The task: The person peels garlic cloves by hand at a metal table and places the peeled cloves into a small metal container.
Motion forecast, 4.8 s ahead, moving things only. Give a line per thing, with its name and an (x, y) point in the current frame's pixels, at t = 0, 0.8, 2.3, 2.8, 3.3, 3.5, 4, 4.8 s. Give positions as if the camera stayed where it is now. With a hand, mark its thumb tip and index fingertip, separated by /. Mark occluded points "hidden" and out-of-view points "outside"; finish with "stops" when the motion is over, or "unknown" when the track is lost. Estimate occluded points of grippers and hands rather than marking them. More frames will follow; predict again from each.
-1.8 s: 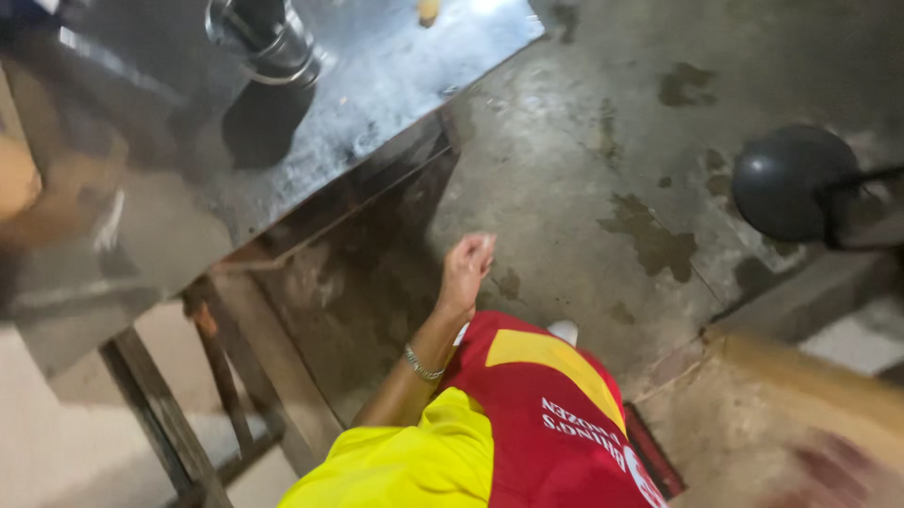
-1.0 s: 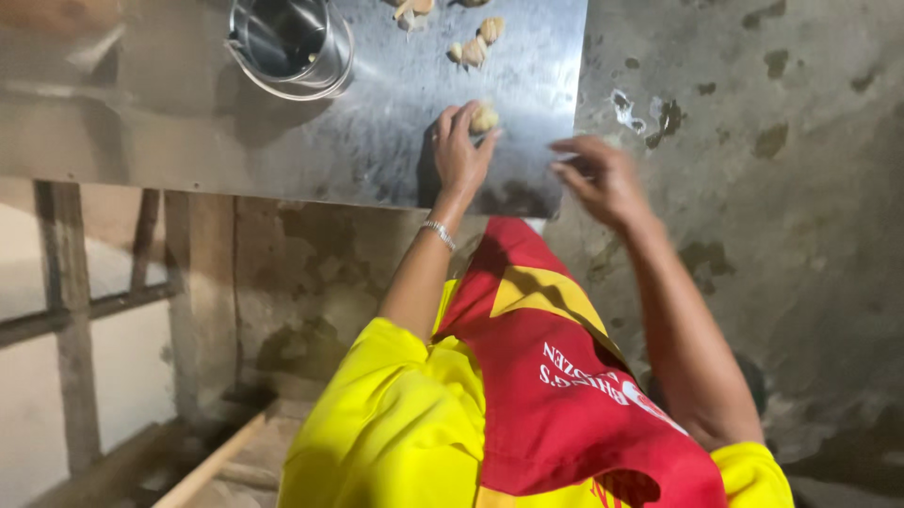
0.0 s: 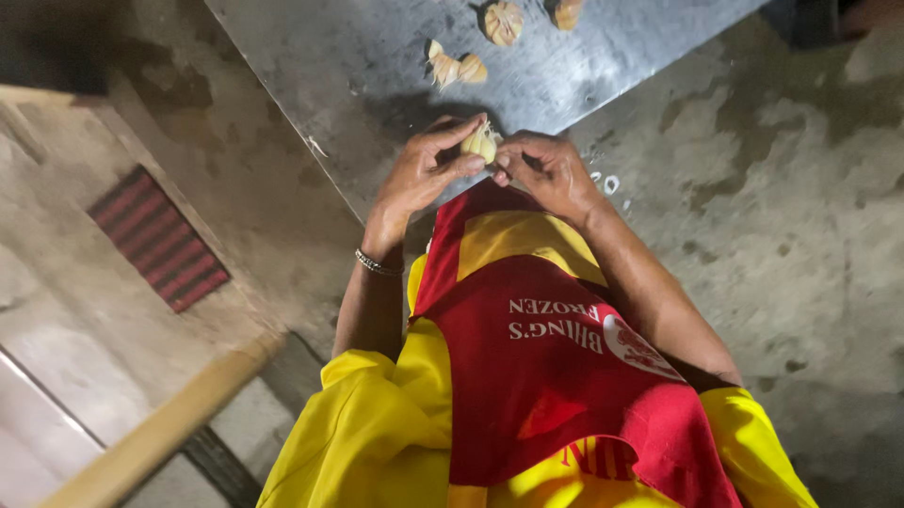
pale yellow garlic piece: (480, 144) (497, 95) (513, 73) (510, 70) (515, 74) (518, 73) (535, 77) (535, 79)
left hand: (483, 166)/(484, 119) (485, 106)/(469, 76) (505, 79)/(489, 50) (504, 78)/(486, 51) (511, 78)/(494, 56) (513, 81)/(495, 58) (509, 87)/(503, 70) (507, 82)/(505, 66)
right hand: (501, 157)/(493, 160) (500, 105)/(500, 96) (514, 63)/(506, 62) (515, 67)/(510, 63) (514, 61)/(512, 63) (517, 62)/(515, 66) (536, 73)/(533, 74) (516, 56)/(517, 69)

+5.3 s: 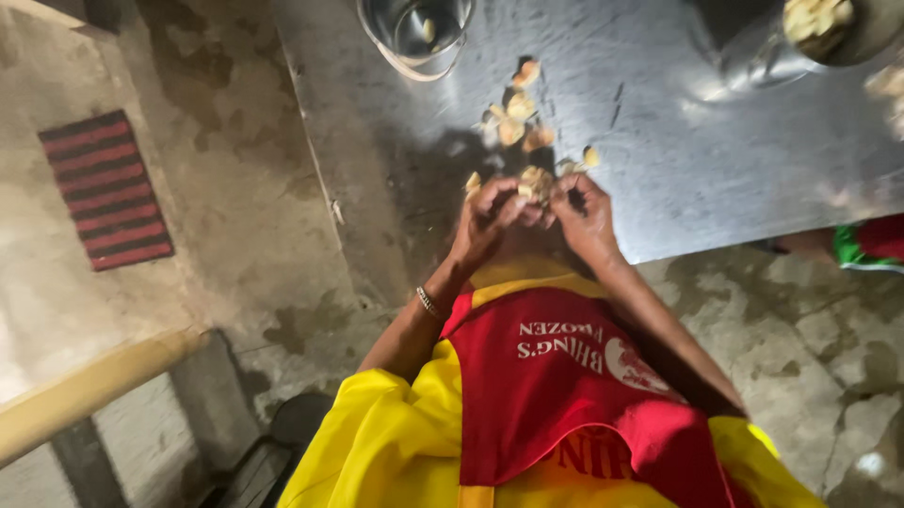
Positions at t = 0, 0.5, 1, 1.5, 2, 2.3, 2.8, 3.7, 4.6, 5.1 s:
small garlic bulb segment: hidden (513, 200) (513, 200) (521, 194) (520, 190) (523, 191) (530, 184) (491, 185) (464, 195) (451, 199)
small garlic clove: hidden hidden hidden hidden hidden hidden hidden (522, 189) (507, 205) (512, 185)
left hand: (520, 199)/(526, 183) (440, 41)/(427, 22) (497, 201)/(493, 165) (519, 211)/(522, 175) (516, 206)/(518, 174) (517, 209)/(521, 175) (519, 208)/(527, 166) (506, 198)/(511, 182) (495, 208)/(492, 208) (473, 196)/(472, 195)
right hand: (551, 190)/(550, 196) (592, 179)/(596, 156) (528, 219)/(537, 186) (537, 193)/(534, 186) (536, 201)/(534, 182) (540, 202)/(532, 182) (540, 201)/(537, 177) (527, 203)/(523, 180) (511, 214)/(507, 199) (512, 185)/(503, 179)

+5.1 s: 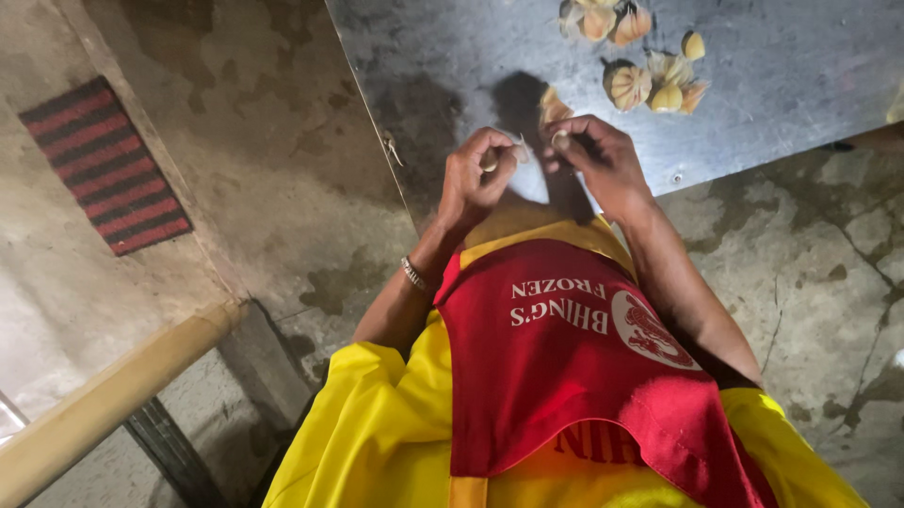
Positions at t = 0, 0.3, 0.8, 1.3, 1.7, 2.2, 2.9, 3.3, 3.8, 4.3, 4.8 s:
small garlic bulb segment: (489, 161) (503, 146) (523, 135) (526, 138) (530, 131) (534, 124) (542, 122) (534, 127) (543, 128) (518, 111) hidden
small garlic clove: (559, 138) (535, 23) hidden hidden hidden hidden hidden hidden hidden hidden hidden
pale garlic clove: hidden hidden hidden hidden hidden hidden hidden hidden hidden (557, 129) (590, 119)
left hand: (513, 153)/(511, 152) (523, 148)/(518, 129) (521, 142)/(528, 103) (525, 149)/(531, 101) (527, 143)/(538, 97) (523, 139)/(526, 84) (533, 139)/(542, 109) (532, 138)/(542, 115) (535, 145)/(540, 117) (507, 108)/(530, 123) (545, 18)/(548, 22)
right hand: (560, 138)/(548, 132) (558, 23)/(551, 17) (538, 147)/(537, 124) (544, 142)/(541, 139) (546, 141)/(546, 139) (554, 138)/(552, 136) (561, 140)/(560, 139) (558, 140)/(558, 144) (555, 136)/(556, 144) (567, 132)/(577, 112) (596, 124)/(610, 104)

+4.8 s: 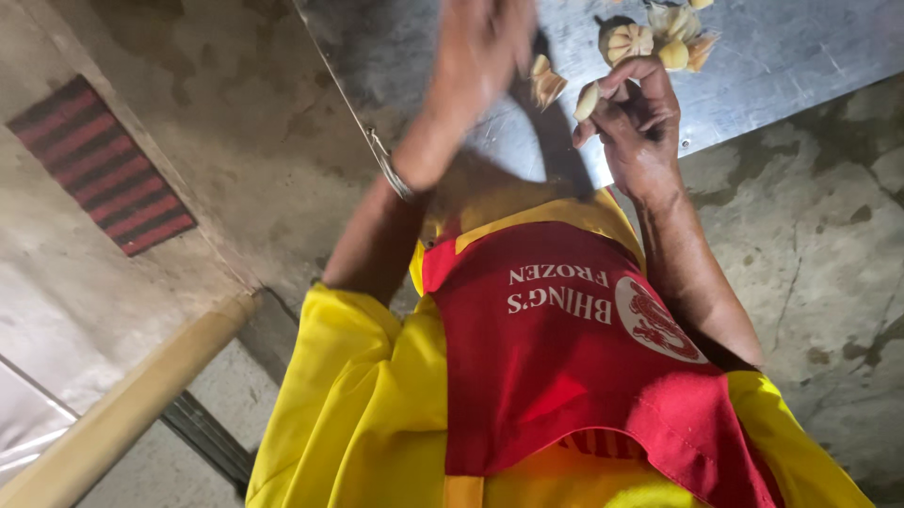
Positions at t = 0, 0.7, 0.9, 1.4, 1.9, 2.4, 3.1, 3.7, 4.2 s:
pale garlic clove: (588, 100) (549, 115) (548, 111) (550, 112) (543, 118) (551, 120) (527, 105) hidden hidden
left hand: outside (539, 120)/(549, 95) (538, 118)/(549, 97) (543, 120)/(551, 102) (530, 122)/(541, 104) (540, 122)/(552, 105) (517, 110)/(537, 93) (430, 33)/outside unknown
right hand: (596, 105)/(609, 83) (562, 120)/(560, 110) (564, 123)/(564, 116) (568, 127)/(565, 118) (569, 125)/(568, 125) (574, 129)/(575, 128) (569, 123)/(568, 106) (641, 48)/(653, 10) (533, 92)/(529, 70)

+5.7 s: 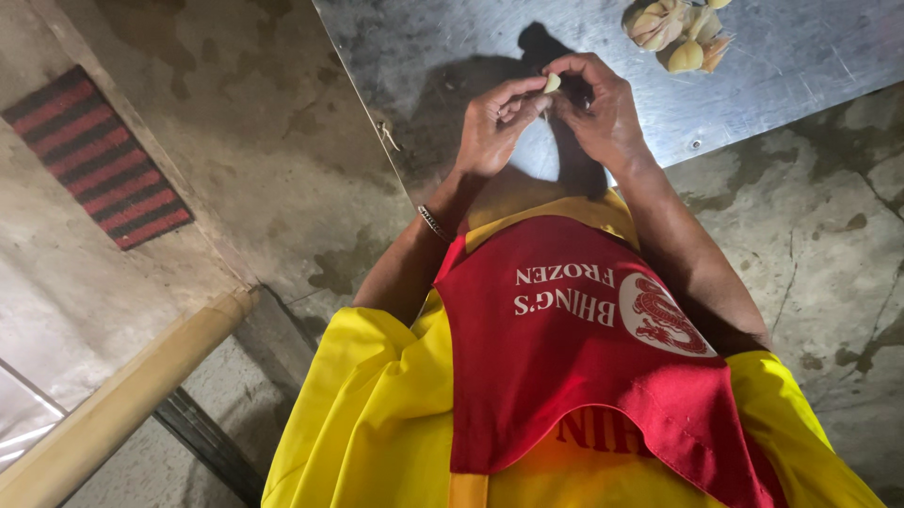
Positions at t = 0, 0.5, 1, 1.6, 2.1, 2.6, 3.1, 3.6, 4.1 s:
small garlic clove: (551, 83) (541, 88) (548, 86) (549, 92) (571, 82) hidden hidden hidden hidden
left hand: (541, 101)/(545, 77) (532, 94)/(531, 67) (537, 102)/(539, 79) (537, 107)/(542, 98) (533, 116)/(539, 108) (521, 101)/(524, 97) (519, 104)/(527, 96) (547, 129)/(551, 92) (553, 135)/(554, 96)
right hand: (547, 98)/(551, 69) (541, 104)/(539, 70) (552, 87)/(550, 70) (552, 104)/(546, 83) (580, 82)/(572, 77) unknown

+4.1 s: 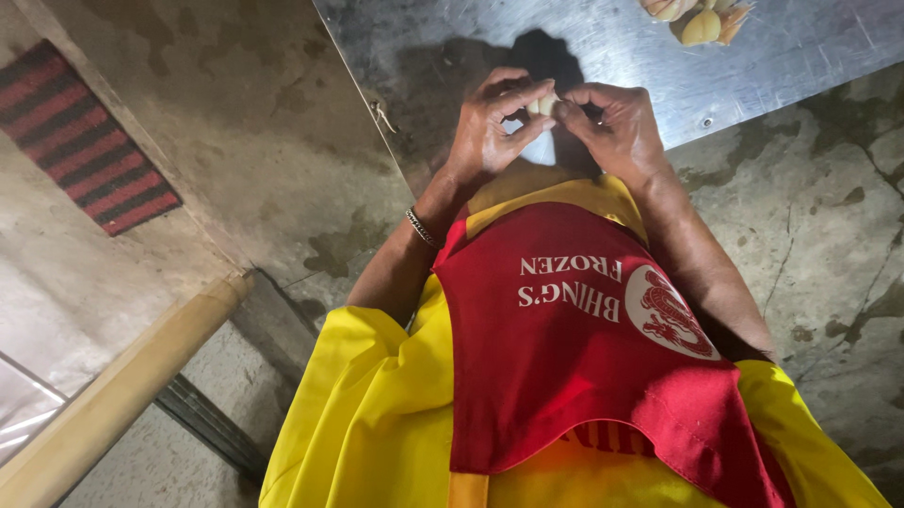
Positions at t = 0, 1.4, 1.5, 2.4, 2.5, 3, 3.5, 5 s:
plump yellow garlic clove: (701, 27) (701, 27) (701, 27) (701, 27) (701, 27) (701, 27) (701, 27) (713, 48)
left hand: (549, 122)/(550, 81) (517, 120)/(541, 81) (520, 119)/(541, 78) (544, 123)/(549, 87) (543, 125)/(548, 90) (547, 125)/(553, 85) (550, 123)/(552, 85) outside
right hand: (561, 106)/(558, 103) (565, 105)/(561, 106) (563, 105)/(561, 107) (559, 110)/(555, 103) (558, 113)/(553, 104) (562, 114)/(558, 111) (561, 113)/(561, 111) (667, 72)/(709, 38)

